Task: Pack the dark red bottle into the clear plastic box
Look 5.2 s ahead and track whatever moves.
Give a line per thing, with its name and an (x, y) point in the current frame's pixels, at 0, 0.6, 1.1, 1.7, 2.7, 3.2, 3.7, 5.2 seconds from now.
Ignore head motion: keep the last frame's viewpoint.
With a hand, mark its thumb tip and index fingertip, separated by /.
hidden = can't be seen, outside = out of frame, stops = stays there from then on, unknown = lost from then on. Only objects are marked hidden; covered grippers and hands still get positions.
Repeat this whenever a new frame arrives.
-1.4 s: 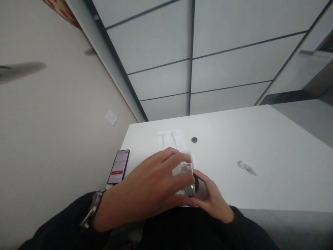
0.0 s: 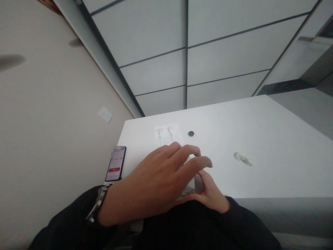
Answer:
clear square plastic bottle: (189, 177) (200, 166) (203, 163) hidden (176, 163) (142, 175) hidden hidden
left hand: (198, 191)/(207, 167) (197, 188)/(215, 168) (196, 180)/(217, 166) (186, 189)/(184, 161) (160, 188)/(151, 150) (127, 182)/(145, 156) (163, 191)/(149, 148) (185, 191)/(186, 146)

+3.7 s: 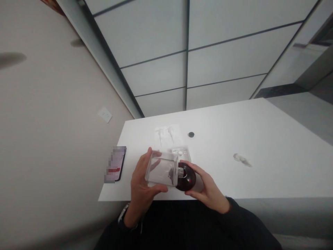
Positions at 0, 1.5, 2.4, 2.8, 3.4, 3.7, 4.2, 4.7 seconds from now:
clear square plastic bottle: hidden (184, 171) (186, 172) (183, 170) (129, 175) (145, 164) (150, 156) (150, 156)
left hand: (166, 191)/(151, 149) (189, 191)/(189, 146) (196, 188)/(192, 146) (192, 189)/(189, 144) (157, 181)/(148, 154) (158, 168)/(150, 154) (161, 168)/(148, 145) (181, 164)/(182, 147)

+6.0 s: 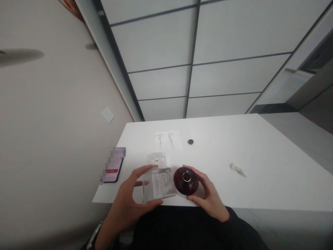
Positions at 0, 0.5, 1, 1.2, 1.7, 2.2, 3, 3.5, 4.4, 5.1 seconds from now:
clear square plastic bottle: (158, 184) (159, 181) (161, 178) (162, 177) (164, 176) (162, 176) (162, 176) (163, 176) (165, 176) (167, 176)
left hand: (158, 195)/(154, 167) (162, 193)/(165, 169) (163, 195)/(173, 169) (164, 195)/(175, 168) (168, 192)/(177, 167) (167, 189)/(178, 168) (166, 192)/(173, 163) (166, 191)/(174, 163) (165, 191)/(175, 162) (165, 192)/(174, 167)

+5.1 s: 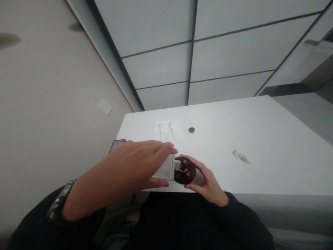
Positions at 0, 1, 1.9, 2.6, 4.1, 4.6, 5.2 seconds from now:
clear square plastic bottle: (162, 166) (166, 165) (172, 167) (175, 167) (162, 166) (167, 165) (173, 164)
left hand: (162, 182)/(170, 157) (162, 181)/(170, 157) (164, 172)/(172, 159) (168, 173)/(181, 158) (171, 177)/(175, 157) (177, 180)/(179, 163) (179, 179)/(184, 162)

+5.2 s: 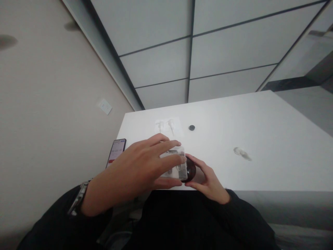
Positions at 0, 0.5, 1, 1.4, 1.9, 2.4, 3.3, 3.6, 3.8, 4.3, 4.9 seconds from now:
clear square plastic bottle: (172, 163) (175, 163) (179, 164) (182, 165) (185, 165) (185, 165) (187, 164) (187, 164) (187, 164) (190, 167) hidden
left hand: (179, 178)/(183, 161) (182, 180)/(184, 162) (182, 181)/(186, 163) (184, 181)/(187, 162) (183, 177)/(188, 162) (183, 174)/(187, 163) (186, 174)/(187, 163) (188, 174)/(186, 161) (191, 178)/(193, 154) (193, 173)/(204, 146) (192, 168)/(204, 150)

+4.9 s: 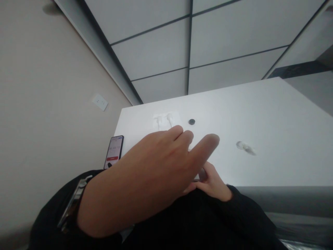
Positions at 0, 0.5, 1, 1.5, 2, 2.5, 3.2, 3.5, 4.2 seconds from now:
clear square plastic bottle: hidden hidden (168, 168) (147, 182) (155, 186) (153, 174) (162, 170) stops
left hand: (192, 170)/(205, 149) (191, 166)/(209, 152) (182, 193)/(178, 156) (159, 216)/(138, 172) (160, 200)/(136, 180) (161, 193)/(136, 162) (166, 191)/(145, 152) (168, 191)/(150, 150) (166, 190)/(161, 147)

